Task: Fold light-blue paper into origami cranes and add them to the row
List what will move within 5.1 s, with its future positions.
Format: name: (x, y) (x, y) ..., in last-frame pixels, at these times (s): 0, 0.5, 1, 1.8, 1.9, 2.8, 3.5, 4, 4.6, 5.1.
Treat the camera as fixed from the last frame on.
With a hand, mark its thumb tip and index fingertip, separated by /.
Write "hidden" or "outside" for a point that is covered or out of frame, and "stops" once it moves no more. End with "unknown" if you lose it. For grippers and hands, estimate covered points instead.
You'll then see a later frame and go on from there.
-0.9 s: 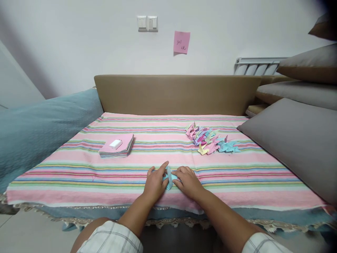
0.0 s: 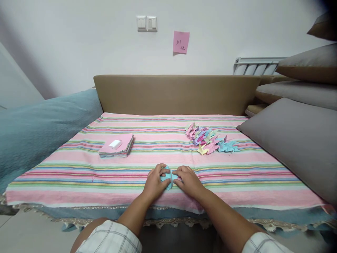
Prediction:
left hand: (168, 181)/(166, 168) (170, 182)/(174, 177) (175, 194)/(174, 176) (174, 185)/(170, 172) (174, 184)/(170, 173) (175, 180)/(173, 176) (169, 178)/(165, 180) (170, 178)/(164, 180) (166, 179)/(162, 180) (159, 179)/(158, 181)
right hand: (175, 180)/(172, 173) (175, 180)/(172, 175) (176, 180)/(174, 176) (177, 179)/(175, 179) (177, 179)/(175, 179) (176, 183)/(174, 173) (177, 178)/(178, 180) stops

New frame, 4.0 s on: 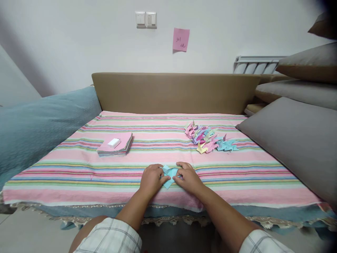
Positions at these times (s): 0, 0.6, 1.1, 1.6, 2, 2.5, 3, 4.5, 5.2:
left hand: (169, 176)/(163, 179) (165, 178)/(161, 179) (158, 178)/(156, 179) (149, 176)/(153, 173) (164, 192)/(173, 188) (169, 193)/(176, 185) (172, 194)/(178, 182) stops
right hand: (175, 178)/(176, 179) (174, 179)/(176, 180) (174, 179)/(177, 179) (174, 179)/(176, 179) (174, 179)/(176, 179) (180, 175)/(181, 177) (180, 176)/(182, 177) (183, 176)/(183, 166) (182, 174)/(180, 169)

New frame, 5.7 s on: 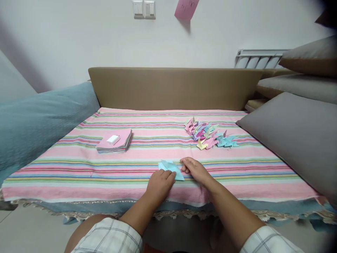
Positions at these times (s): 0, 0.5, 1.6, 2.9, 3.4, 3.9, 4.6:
left hand: (172, 180)/(175, 174) (160, 175)/(168, 175) (167, 174)/(167, 174) (170, 178)/(172, 175) (170, 173)/(168, 173) (169, 174)/(167, 174) (163, 172)/(159, 174)
right hand: (183, 160)/(180, 163) (178, 170)/(176, 169) (178, 171)/(175, 172) (176, 176)/(174, 173) (176, 170)/(173, 163) (172, 170)/(173, 171) (172, 170)/(175, 170)

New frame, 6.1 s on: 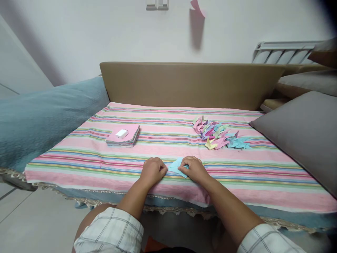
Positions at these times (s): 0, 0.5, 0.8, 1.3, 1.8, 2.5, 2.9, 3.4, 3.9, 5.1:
light-blue folded origami paper: (176, 167) (175, 168) (176, 167) (180, 166) stops
left hand: (166, 168)/(165, 171) (163, 169)/(163, 172) (156, 165)/(162, 161) (174, 182)/(181, 173) (174, 182)/(181, 173) (174, 183)/(182, 172) (176, 184)/(183, 172) (175, 183)/(183, 171) stops
right hand: (179, 168)/(181, 168) (179, 168)/(181, 168) (179, 168)/(181, 168) (184, 165)/(185, 167) (184, 166)/(185, 167) (189, 164)/(190, 166) (189, 165)/(190, 164) (190, 176)/(182, 169) (190, 177)/(188, 166) (187, 178)/(184, 171)

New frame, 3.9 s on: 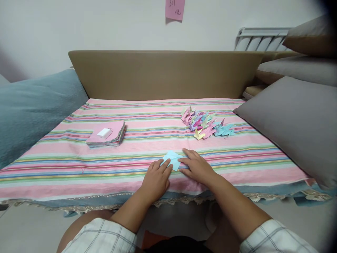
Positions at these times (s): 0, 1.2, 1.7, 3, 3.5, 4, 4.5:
left hand: (167, 178)/(173, 166) (165, 176)/(173, 167) (165, 177)/(174, 166) (153, 169)/(151, 168) (161, 164)/(165, 162) (160, 166)/(164, 164) (165, 160)/(158, 146)
right hand: (181, 170)/(178, 160) (177, 172)/(174, 165) (173, 170)/(168, 160) (172, 179)/(168, 162) (175, 179)/(169, 159) (177, 176)/(169, 162) (176, 157)/(175, 163)

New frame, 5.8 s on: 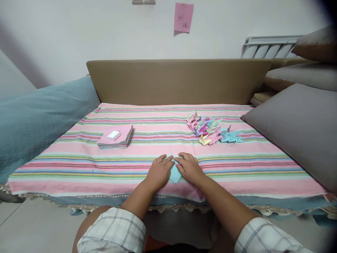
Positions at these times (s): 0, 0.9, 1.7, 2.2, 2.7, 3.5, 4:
left hand: (169, 169)/(175, 163) (168, 168)/(174, 161) (169, 169)/(173, 166) (175, 186)/(174, 165) (181, 173)/(170, 169) (169, 170)/(173, 167) (173, 171)/(175, 163)
right hand: (178, 165)/(174, 159) (177, 165)/(173, 159) (178, 163)/(174, 156) (184, 173)/(178, 166) (190, 166)/(185, 167) (186, 166)/(182, 165) (183, 165)/(179, 165)

